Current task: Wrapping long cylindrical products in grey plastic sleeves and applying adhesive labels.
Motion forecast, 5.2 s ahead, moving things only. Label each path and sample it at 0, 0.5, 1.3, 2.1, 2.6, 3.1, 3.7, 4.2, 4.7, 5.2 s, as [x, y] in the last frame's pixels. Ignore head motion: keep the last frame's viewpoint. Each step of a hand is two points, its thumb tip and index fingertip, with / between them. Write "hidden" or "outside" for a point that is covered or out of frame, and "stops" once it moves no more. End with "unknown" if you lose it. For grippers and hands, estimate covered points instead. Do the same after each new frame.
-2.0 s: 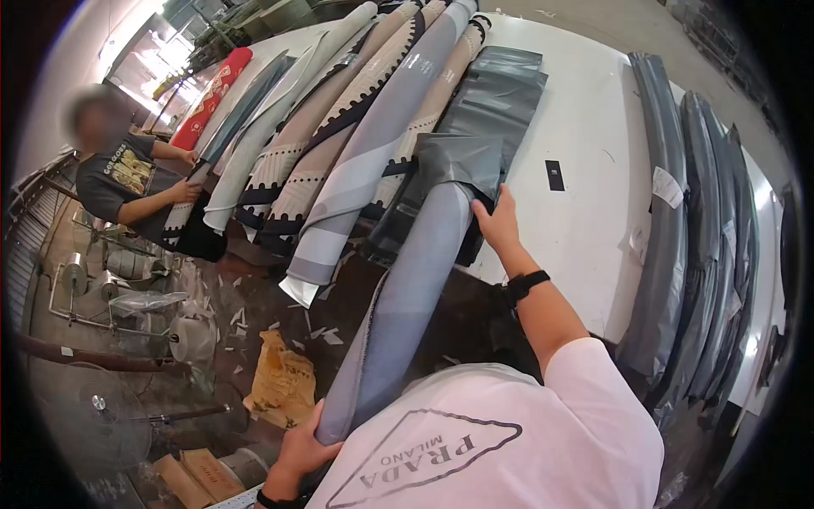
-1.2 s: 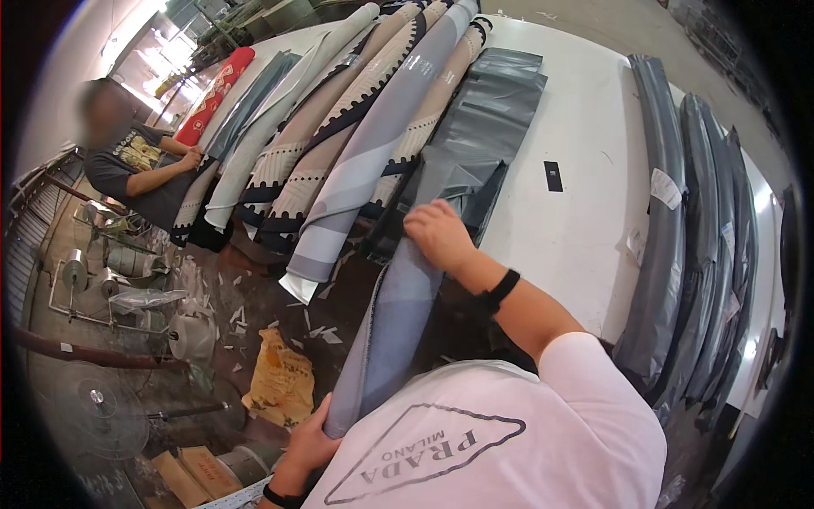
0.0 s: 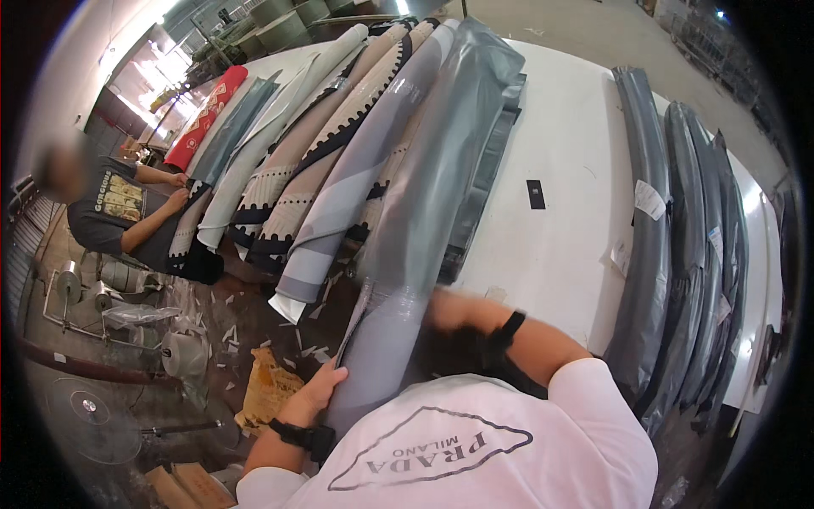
grey-blue rolled mat: [384, 331] [386, 338] hidden [396, 306] [403, 291] [398, 292] [391, 293] [394, 306] [400, 306] [402, 310]
grey plastic sleeve: [445, 159] [437, 196] [448, 169] [453, 166] [457, 158] [460, 153] [447, 168] [443, 169] [448, 171] [451, 169]
left hand: [348, 371]/[364, 354] [354, 404]/[353, 375] unknown
right hand: [420, 320]/[413, 316] [436, 329]/[437, 325] [457, 276]/[463, 268] [453, 274]/[460, 266] [458, 277]/[455, 262] [461, 276]/[464, 273] [438, 323]/[447, 318] [448, 279]/[442, 272] [451, 254]/[452, 243] [458, 224]/[468, 213]

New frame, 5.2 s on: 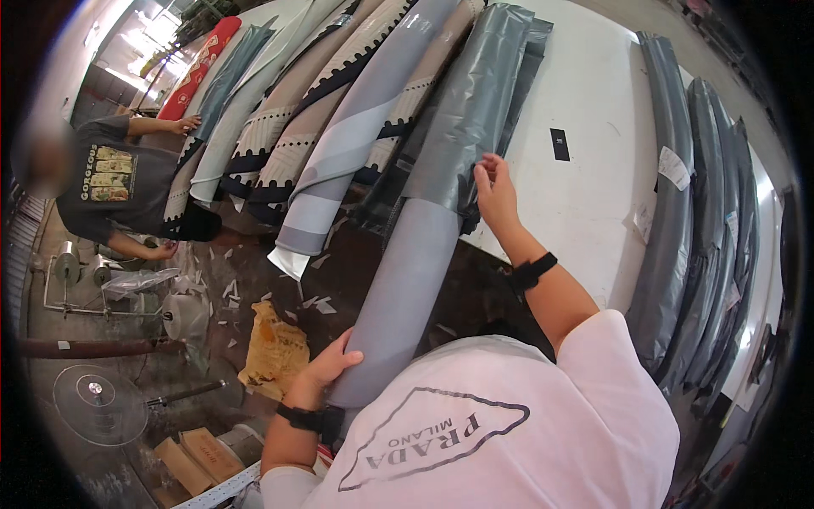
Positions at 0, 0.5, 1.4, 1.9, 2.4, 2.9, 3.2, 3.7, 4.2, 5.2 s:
grey plastic sleeve: [473, 108] [477, 116] [473, 113] [474, 116] [466, 116] [478, 110] [473, 106] [463, 121] [465, 132] [482, 110]
left hand: [364, 355]/[368, 329] [368, 355]/[372, 330] [363, 350]/[370, 326] [367, 352]/[374, 328] [365, 349]/[375, 326] [375, 349]/[384, 323] [373, 348]/[382, 323] [365, 350]/[376, 328] [363, 351]/[374, 328] [350, 345]/[360, 335]
right hand: [480, 168]/[491, 157] [487, 235]/[488, 221] [491, 239]/[491, 236] [482, 253]/[485, 245] [484, 239]/[482, 232] [488, 240]/[490, 238] [488, 244]/[491, 240] [472, 260]/[474, 247] [474, 251]/[478, 241] [450, 279]/[454, 279]

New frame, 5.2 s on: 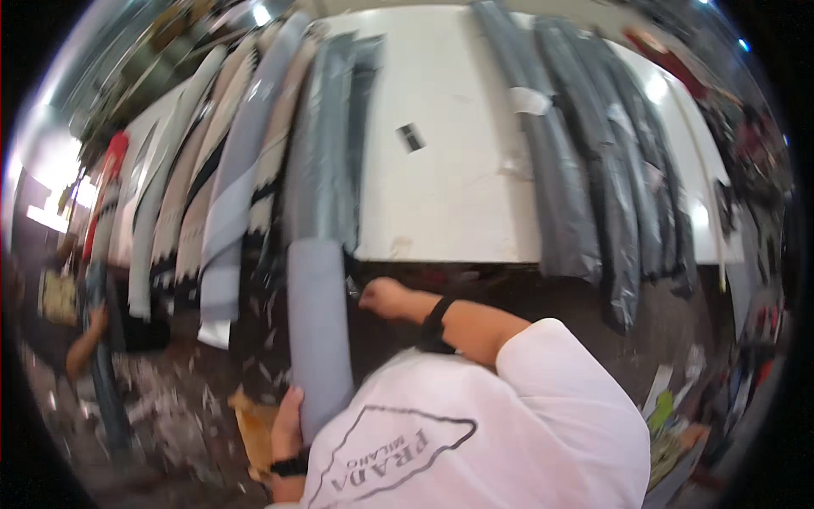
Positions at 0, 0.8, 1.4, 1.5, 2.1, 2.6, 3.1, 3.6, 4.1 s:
grey-blue rolled mat: [318, 293] [323, 305] [284, 294] [257, 307] [143, 344] [221, 214] [297, 287] [324, 327] [327, 328]
grey plastic sleeve: [322, 146] [312, 160] [308, 153] [291, 165] [76, 413] [267, 359] [324, 443] [325, 469] [321, 458]
grey plastic sleeve: hidden hidden [293, 141] [293, 141] [293, 141] [293, 141] [332, 115] [320, 120] [315, 139]
left hand: [298, 393]/[307, 383] [310, 395]/[318, 376] [293, 416]/[260, 386] [283, 430]/[235, 405] unknown
right hand: [362, 302]/[368, 300] [366, 248]/[362, 244] [315, 185]/[304, 212] [298, 188]/[272, 218] [138, 387]/[80, 301] [275, 331]/[263, 292] [325, 215]/[324, 206] [331, 171]/[334, 170] [328, 194]/[328, 194]

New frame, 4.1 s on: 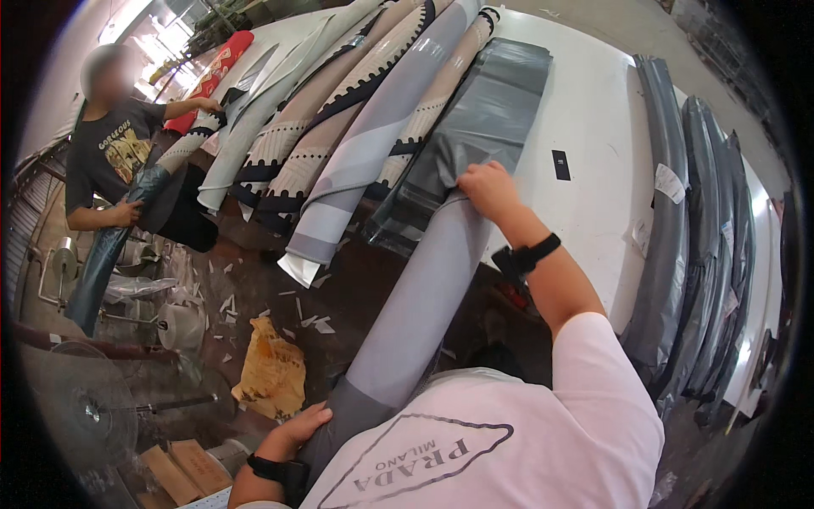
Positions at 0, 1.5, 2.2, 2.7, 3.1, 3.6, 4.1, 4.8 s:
grey-blue rolled mat: [413, 305] [409, 303] [418, 301] [422, 298] [418, 305] [402, 323] hidden hidden
grey plastic sleeve: [341, 426] [354, 408] [366, 406] [365, 395] [371, 387] [378, 370] [382, 358] [402, 328]
grey plastic sleeve: [490, 121] [486, 126] [491, 121] [498, 142] [486, 159] [469, 190] [485, 175] [502, 149]
left hand: [332, 410]/[348, 407] [340, 401]/[353, 398] [349, 396]/[359, 392] [349, 384]/[368, 387] [355, 375]/[376, 383] [361, 351]/[382, 365] [380, 286]/[400, 307] [394, 262]/[410, 279]
right hand: [477, 180]/[475, 179] [496, 195]/[496, 174] [470, 194]/[461, 188] [470, 249]/[468, 243] [473, 285]/[467, 288] [456, 336]/[459, 339] [451, 296]/[444, 286] [452, 314]/[447, 310]

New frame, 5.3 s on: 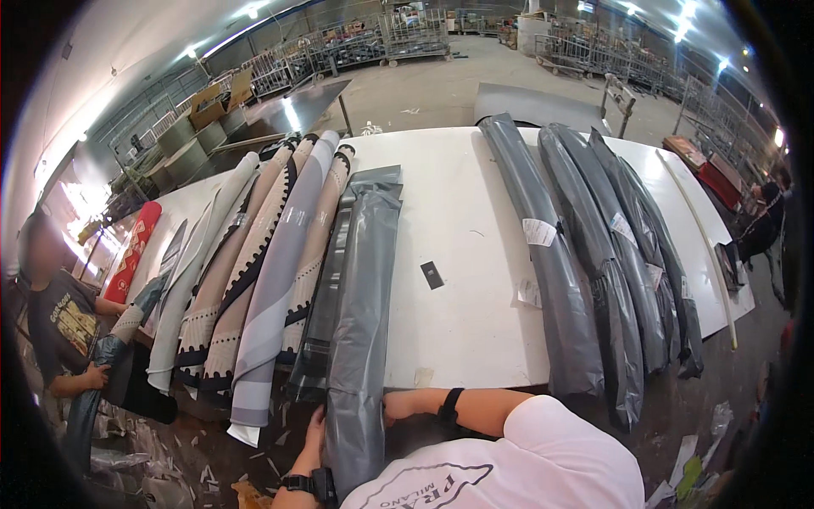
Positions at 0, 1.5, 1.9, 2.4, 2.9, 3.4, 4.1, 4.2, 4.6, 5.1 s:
grey plastic sleeve: [354, 439] [352, 452] [348, 453] [344, 453] [347, 452] [355, 444] [344, 430] [340, 428] [334, 414] [323, 439]
grey plastic sleeve: [366, 286] [374, 262] [367, 263] [353, 280] [365, 270] [366, 273] [370, 262] [367, 256] [370, 258] [365, 267]
white shipping label: [528, 294] [528, 294] [528, 294] [528, 294] [528, 294] [528, 294] [528, 293] [528, 293] [528, 292] [384, 388]
left hand: [326, 414]/[331, 414] [336, 467]/[334, 452] [331, 464]/[333, 452] [321, 469]/[339, 469] [321, 470]/[341, 475] [329, 479]/[349, 482] [321, 459]/[317, 455] [319, 455]/[308, 447] [356, 445]/[352, 432] [381, 414]/[386, 414]
right hand: [387, 425]/[382, 425] [401, 365]/[394, 354] [400, 365]/[399, 357] [414, 426]/[414, 424] [395, 367]/[391, 366] [401, 365]/[401, 362] [490, 310]/[505, 288] [494, 327]/[507, 305] [513, 320]/[515, 306] [412, 411]/[395, 412]

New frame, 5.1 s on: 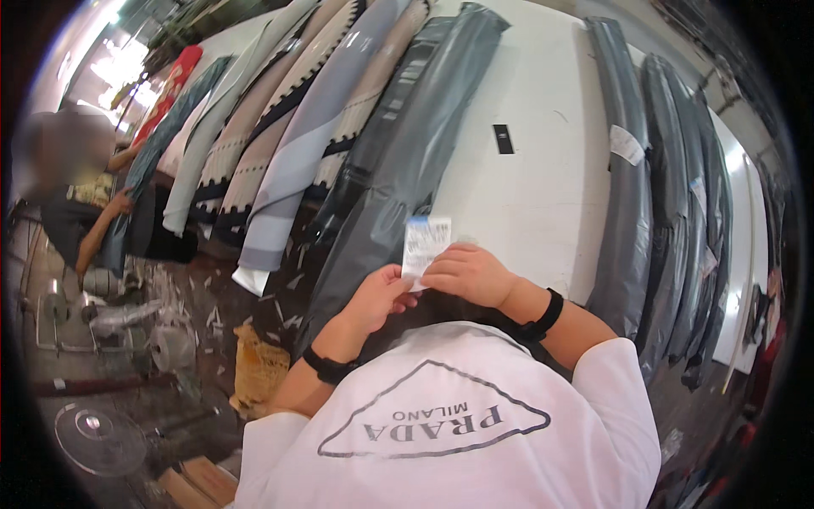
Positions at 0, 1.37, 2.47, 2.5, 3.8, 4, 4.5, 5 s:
grey plastic sleeve: [343, 280] [343, 280] [312, 327] [317, 326] [660, 270] stops
grey plastic sleeve: [432, 108] [432, 108] [424, 108] [431, 104] [652, 106] stops
white shipping label: [425, 248] [425, 200] [390, 175] [398, 172] [663, 146] stops
lavender striped rolled mat: [305, 127] [305, 127] [305, 127] [305, 127] [305, 127] [305, 127] [363, 137] [404, 134]
white shipping label: [251, 280] [251, 280] [251, 280] [251, 280] [251, 280] [251, 280] [359, 303] [355, 323]
left hand: [409, 278]/[414, 279] [324, 306]/[325, 301] [285, 405]/[281, 392] [288, 403]/[284, 390] [393, 296]/[393, 291] [257, 288]/[270, 280] [371, 300]/[363, 295] [345, 335]/[347, 333]
right hand: [446, 285]/[427, 280] [446, 180]/[429, 182] [415, 186]/[379, 189] [420, 186]/[383, 189] [652, 296]/[663, 264] [651, 285]/[666, 255] [457, 252]/[447, 221] [400, 257]/[387, 228]

